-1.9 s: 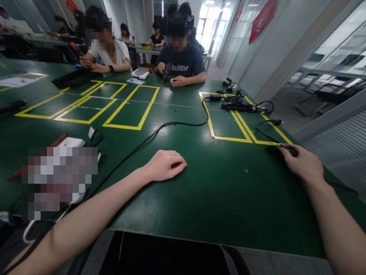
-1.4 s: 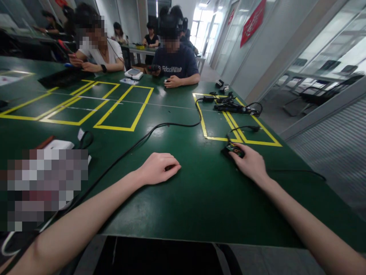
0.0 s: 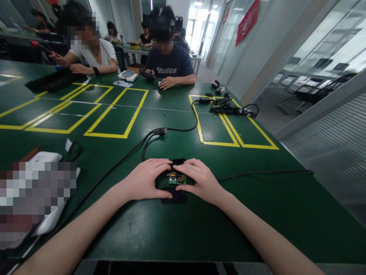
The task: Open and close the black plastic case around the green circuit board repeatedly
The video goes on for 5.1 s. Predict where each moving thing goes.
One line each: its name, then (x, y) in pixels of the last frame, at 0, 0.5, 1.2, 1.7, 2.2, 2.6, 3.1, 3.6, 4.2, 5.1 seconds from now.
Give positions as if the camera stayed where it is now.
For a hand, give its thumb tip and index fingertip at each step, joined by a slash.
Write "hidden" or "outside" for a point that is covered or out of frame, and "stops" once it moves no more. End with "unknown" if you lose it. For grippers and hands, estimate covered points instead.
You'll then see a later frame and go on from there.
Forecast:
black plastic case bottom half: (174, 196) (174, 196) (173, 195) (174, 186) (176, 188) (176, 188) (176, 188) (175, 189) (176, 186) (177, 184)
left hand: (170, 198)/(172, 171) (165, 174)/(167, 172) (165, 175)/(168, 173) (165, 172)/(170, 168) (165, 170)/(166, 172) (160, 174)/(162, 175) (158, 184)/(160, 185) (159, 183)/(161, 184) (161, 180)/(162, 183) (166, 169)/(165, 169)
right hand: (175, 187)/(171, 167) (187, 184)/(188, 183) (180, 192)/(181, 175) (181, 181)/(175, 169) (189, 174)/(189, 176) (194, 178)/(190, 177) (190, 185)/(187, 187) (189, 185)/(184, 185) (185, 187)/(190, 185) (185, 171)/(184, 163)

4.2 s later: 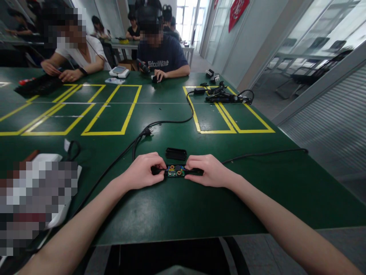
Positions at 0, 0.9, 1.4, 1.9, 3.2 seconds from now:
black plastic case top half: (177, 154) (176, 157) (177, 163) (176, 170) (180, 167)
left hand: (162, 171)/(163, 174) (165, 161)/(164, 160) (161, 164)/(164, 162) (168, 169)/(169, 166) (176, 174)/(179, 164)
right hand: (186, 176)/(189, 174) (184, 161)/(182, 153) (187, 166)/(181, 163) (185, 177)/(182, 168) (179, 176)/(179, 166)

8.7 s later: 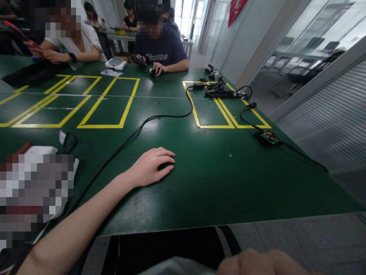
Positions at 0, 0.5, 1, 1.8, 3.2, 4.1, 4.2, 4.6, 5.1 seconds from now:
green circuit board with black power cord: (270, 137) (252, 134) (242, 132) (180, 171) (173, 165) (175, 159) stops
black plastic case bottom half: (262, 141) (244, 136) (235, 134) (167, 201) (171, 188) (173, 178) stops
black plastic case top half: (264, 135) (247, 132) (237, 131) (165, 169) (174, 146) stops
left hand: (173, 166)/(174, 166) (173, 167)/(175, 166) (173, 167)/(175, 166) (175, 191)/(169, 171) (169, 167)/(171, 159) (166, 159)/(167, 160) stops

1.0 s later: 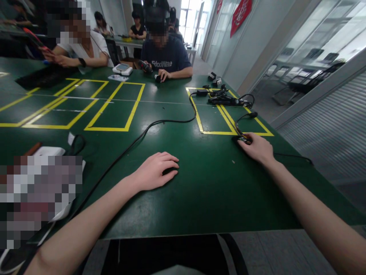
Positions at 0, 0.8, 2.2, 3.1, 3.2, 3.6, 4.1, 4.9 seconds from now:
green circuit board with black power cord: (245, 139) (184, 176) (177, 170) (178, 163) (178, 163) (177, 164) (176, 162) (177, 160)
black plastic case bottom half: (237, 141) (170, 206) (173, 193) (176, 183) (176, 183) (176, 183) (177, 184) (178, 176)
black plastic case top half: (240, 137) (169, 174) (179, 152) stops
left hand: (177, 172)/(178, 171) (178, 196)/(173, 175) (172, 172)/(174, 163) (169, 163)/(170, 165) (169, 163)/(169, 163) (168, 164)/(168, 165) (169, 163)/(167, 164) (166, 160)/(167, 161)
right hand: (238, 140)/(240, 137) (178, 181)/(172, 172) (175, 204)/(178, 192) (180, 179)/(178, 159) (179, 178)/(178, 160) (182, 173)/(177, 162) (180, 189)/(176, 176) (189, 160)/(189, 160)

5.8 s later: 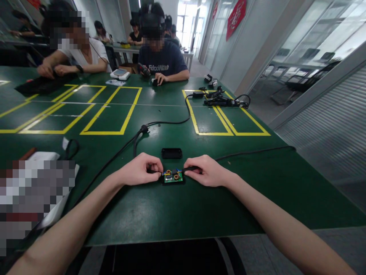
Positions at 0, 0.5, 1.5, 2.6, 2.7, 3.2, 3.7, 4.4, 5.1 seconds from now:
green circuit board with black power cord: (173, 176) (173, 168) stops
black plastic case bottom half: (173, 180) (173, 172) stops
left hand: (160, 177)/(161, 179) (161, 169)/(162, 171) (162, 165)/(158, 170) (164, 163)/(161, 168) (164, 160)/(164, 163) (162, 159)/(162, 163) (164, 160)/(160, 154) (165, 161)/(162, 158) (158, 161)/(164, 161)
right hand: (185, 174)/(187, 175) (185, 168)/(187, 169) (183, 168)/(182, 164) (183, 157)/(175, 156) (182, 157)/(176, 158) (182, 158)/(181, 160) (184, 159)/(176, 151) (184, 159)/(177, 153) (186, 161)/(178, 158)

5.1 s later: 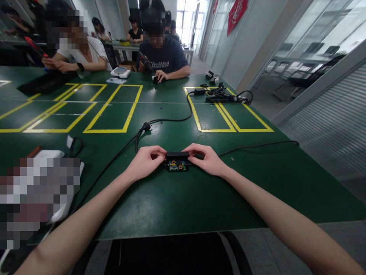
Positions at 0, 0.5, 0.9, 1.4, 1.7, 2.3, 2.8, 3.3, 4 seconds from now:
black plastic case top half: (177, 156) (178, 163) (177, 163) (179, 158) (179, 159) (179, 161) (178, 161) (178, 163) (180, 167)
left hand: (161, 158)/(167, 158) (165, 157)/(165, 165) (171, 174)/(165, 167) (175, 166)/(175, 157) (174, 164)/(175, 158) (178, 166)/(178, 158) (178, 168)/(175, 162) (176, 169)/(175, 162) (176, 173)/(174, 165)
right hand: (189, 158)/(182, 155) (191, 155)/(183, 164) (185, 168)/(181, 165) (184, 165)/(178, 157) (181, 165)/(177, 158) (179, 168)/(178, 160) (180, 169)/(177, 161) (180, 171)/(176, 160) (179, 179)/(180, 170)

